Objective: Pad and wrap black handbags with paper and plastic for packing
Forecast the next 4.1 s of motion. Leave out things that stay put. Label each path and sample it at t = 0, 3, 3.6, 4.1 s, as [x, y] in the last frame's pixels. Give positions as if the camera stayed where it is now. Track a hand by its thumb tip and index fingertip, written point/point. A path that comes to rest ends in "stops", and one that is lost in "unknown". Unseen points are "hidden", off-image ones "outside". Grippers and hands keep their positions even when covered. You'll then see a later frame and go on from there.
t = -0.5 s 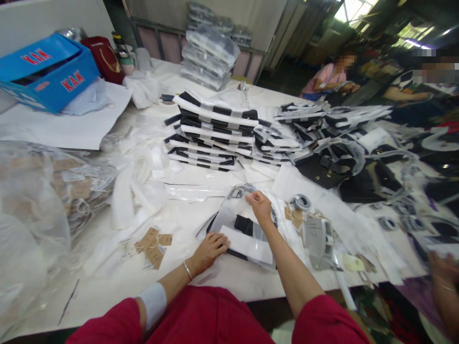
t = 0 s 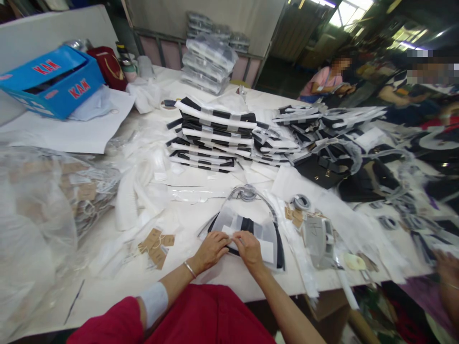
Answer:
left hand: [228, 250]/[232, 243] [230, 252]/[231, 244] [229, 250]/[229, 233] [228, 252]/[230, 246]
right hand: [235, 235]/[234, 238] [249, 196]/[247, 199] [230, 243]/[224, 236] [225, 277]/[218, 274]

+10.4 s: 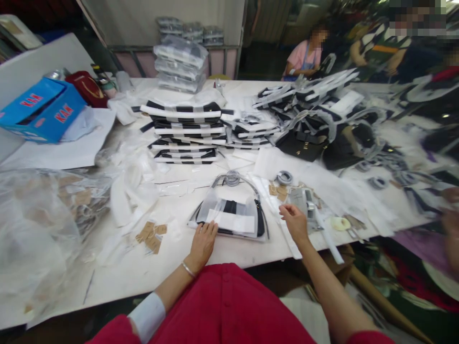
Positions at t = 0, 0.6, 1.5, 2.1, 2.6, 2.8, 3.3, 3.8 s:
left hand: [206, 236]/[216, 226] [208, 233]/[214, 224] [212, 238]/[219, 225] [212, 236]/[220, 224] [213, 234]/[220, 225] [212, 233]/[219, 225] [211, 232]/[218, 225] [202, 214]/[199, 212]
right hand: [278, 207]/[278, 209] [311, 213]/[312, 216] [305, 238]/[313, 245] [216, 224]/[217, 224] unknown

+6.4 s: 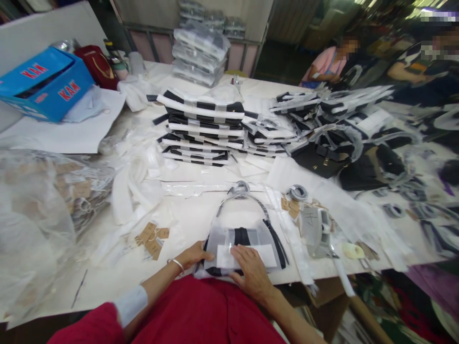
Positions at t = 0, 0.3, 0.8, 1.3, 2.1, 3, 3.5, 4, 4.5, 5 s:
black handbag in plastic wrap: [241, 246] [237, 258] [241, 258] [238, 257] [238, 260] [237, 243] [237, 248] [237, 253] [238, 259] [238, 259]
white rectangular padding sheet: [245, 256] [240, 270] [239, 270] [239, 269] [241, 270] hidden hidden hidden [241, 270] [241, 270]
coiled strap in plastic: [240, 189] [240, 189] [239, 195] [224, 193] [241, 217] [240, 223] stops
brown paper strip: hidden hidden hidden hidden hidden hidden hidden [242, 200] [223, 214] [240, 210]
left hand: [218, 259]/[220, 251] [208, 259]/[200, 255] [236, 193]/[235, 188] [225, 194]/[224, 197] [221, 248]/[223, 247] [219, 238]/[216, 239] unknown
right hand: [235, 268]/[231, 247] [239, 254]/[236, 239] [238, 253]/[235, 238] [239, 253]/[236, 238] [240, 221]/[238, 222] [271, 203]/[265, 200] unknown

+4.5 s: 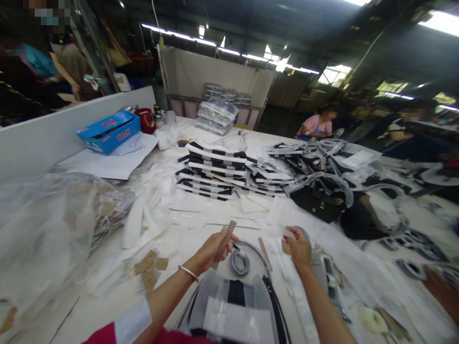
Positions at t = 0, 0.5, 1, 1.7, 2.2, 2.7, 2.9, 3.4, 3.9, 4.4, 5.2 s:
coiled strap in plastic: [240, 262] [240, 262] [240, 262] [240, 262] [240, 262] [239, 266] [233, 261] [232, 252] [234, 256] [235, 257] [235, 261]
brown paper strip: [224, 243] [239, 238] [233, 248] [234, 269] [245, 275] [256, 283] [250, 278] [236, 264] [238, 264] [237, 257] [235, 250]
left hand: [228, 228]/[237, 242] [241, 240]/[242, 246] [235, 236]/[241, 248] [238, 259]/[235, 260] [246, 267]/[242, 271] [235, 256]/[236, 256] [229, 253]/[230, 250] [226, 248]/[227, 243] [227, 252]/[230, 245] [230, 252]/[233, 245] [233, 243]/[235, 241]
right hand: [286, 235]/[287, 228] [243, 237]/[243, 228] [242, 237]/[242, 231] [245, 275]/[237, 264] [253, 283]/[241, 276] [258, 285]/[251, 278] [252, 281]/[246, 275] [241, 269]/[234, 265] [243, 271]/[236, 267] [239, 258]/[236, 259] [236, 257]/[233, 258]

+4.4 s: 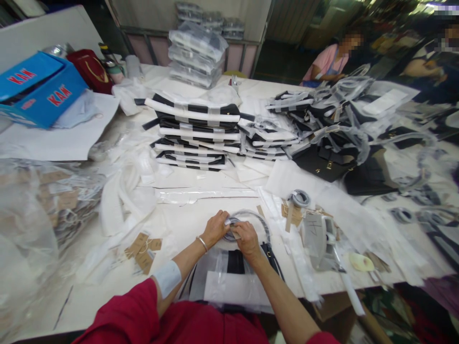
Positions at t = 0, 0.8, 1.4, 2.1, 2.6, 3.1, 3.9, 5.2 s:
brown paper strip: [234, 229] [231, 222] [229, 217] [228, 214] [230, 213] [234, 218] [238, 223] [234, 220]
left hand: [226, 224]/[229, 217] [228, 214]/[231, 212] [227, 207]/[231, 203] [224, 211]/[226, 212] [228, 213]/[229, 217] [233, 217]/[234, 218] [237, 230]/[234, 229] [231, 223]/[233, 221]
right hand: [236, 230]/[232, 232] [233, 228]/[230, 230] [233, 227]/[229, 228] [231, 219]/[229, 222] [231, 218]/[232, 216] [233, 223]/[234, 223] [237, 223]/[237, 222] [236, 228]/[234, 219]

